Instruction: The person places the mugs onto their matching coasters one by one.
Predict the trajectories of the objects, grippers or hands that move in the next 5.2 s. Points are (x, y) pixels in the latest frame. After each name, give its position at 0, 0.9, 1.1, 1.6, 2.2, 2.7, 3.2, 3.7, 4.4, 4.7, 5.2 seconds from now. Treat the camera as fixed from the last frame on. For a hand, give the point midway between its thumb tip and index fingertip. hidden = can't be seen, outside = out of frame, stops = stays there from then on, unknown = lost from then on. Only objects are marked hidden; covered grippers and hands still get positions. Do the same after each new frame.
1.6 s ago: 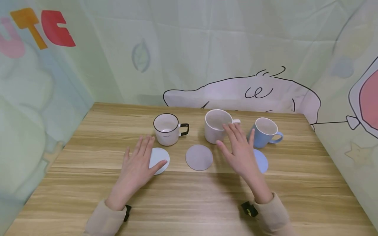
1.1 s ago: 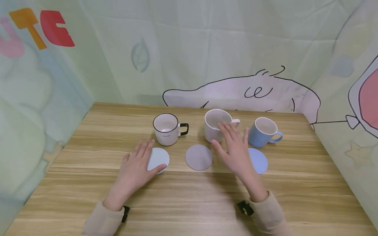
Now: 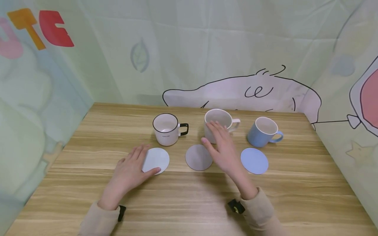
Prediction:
left hand: (148, 156) (146, 161) stops
right hand: (197, 130) (188, 129) (185, 127) (180, 126) (179, 123) (178, 123) (176, 124) stops

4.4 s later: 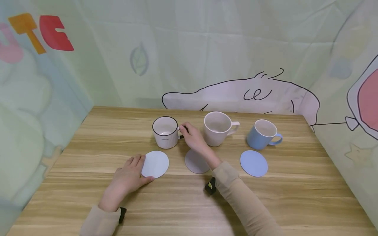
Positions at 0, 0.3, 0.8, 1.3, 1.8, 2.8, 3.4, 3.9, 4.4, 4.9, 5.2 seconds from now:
white mug with black rim and handle: (166, 132) (166, 133) (166, 132) (166, 132) (166, 133) (169, 132) (169, 133) (168, 135) (167, 137) (166, 139) (165, 140)
right hand: (173, 126) (173, 127) (173, 128) (174, 127) (175, 128) (177, 128) (177, 128) (177, 130) (176, 132) (175, 134) (174, 136)

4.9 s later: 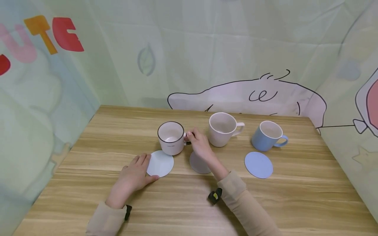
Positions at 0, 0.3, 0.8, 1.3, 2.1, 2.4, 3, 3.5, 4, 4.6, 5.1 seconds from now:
white mug with black rim and handle: (171, 138) (170, 140) (168, 143) (165, 146) (160, 152) (159, 154) (158, 155) stops
right hand: (180, 134) (179, 135) (177, 138) (175, 141) (171, 146) (170, 147) (169, 148) (168, 148) stops

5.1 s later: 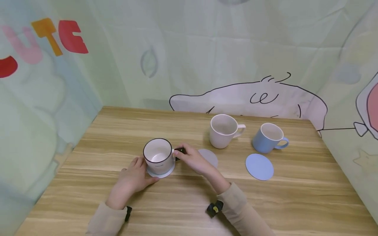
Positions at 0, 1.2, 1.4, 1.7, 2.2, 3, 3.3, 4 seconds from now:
left hand: (147, 167) (143, 166) (143, 166) (141, 165) (143, 162) (156, 154) (163, 152) (180, 152)
right hand: (167, 150) (181, 143) (186, 142) (190, 141) (199, 140) (214, 139) (218, 139) (226, 139)

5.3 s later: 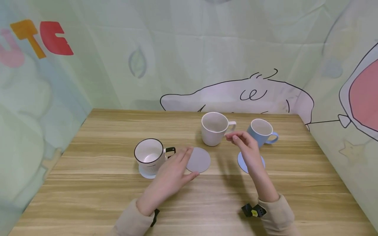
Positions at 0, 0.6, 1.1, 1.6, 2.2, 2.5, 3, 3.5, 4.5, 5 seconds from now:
right hand: (224, 135) (227, 134) (227, 134) (227, 132) (229, 125) (231, 122) (227, 120) (224, 120) (219, 122) (219, 122)

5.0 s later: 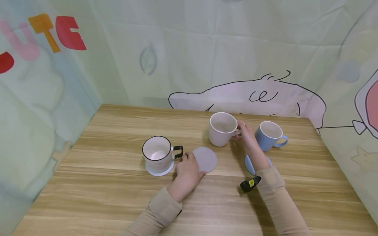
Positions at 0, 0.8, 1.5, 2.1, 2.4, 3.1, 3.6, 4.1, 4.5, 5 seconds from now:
large plain white mug: (223, 129) (222, 129) (221, 129) (221, 130) (222, 131) (223, 132) (221, 135) (219, 138) (217, 140) (213, 144)
right hand: (227, 123) (228, 126) (229, 127) (230, 128) (231, 129) (232, 131) (231, 134) (230, 137) (228, 137) (224, 140)

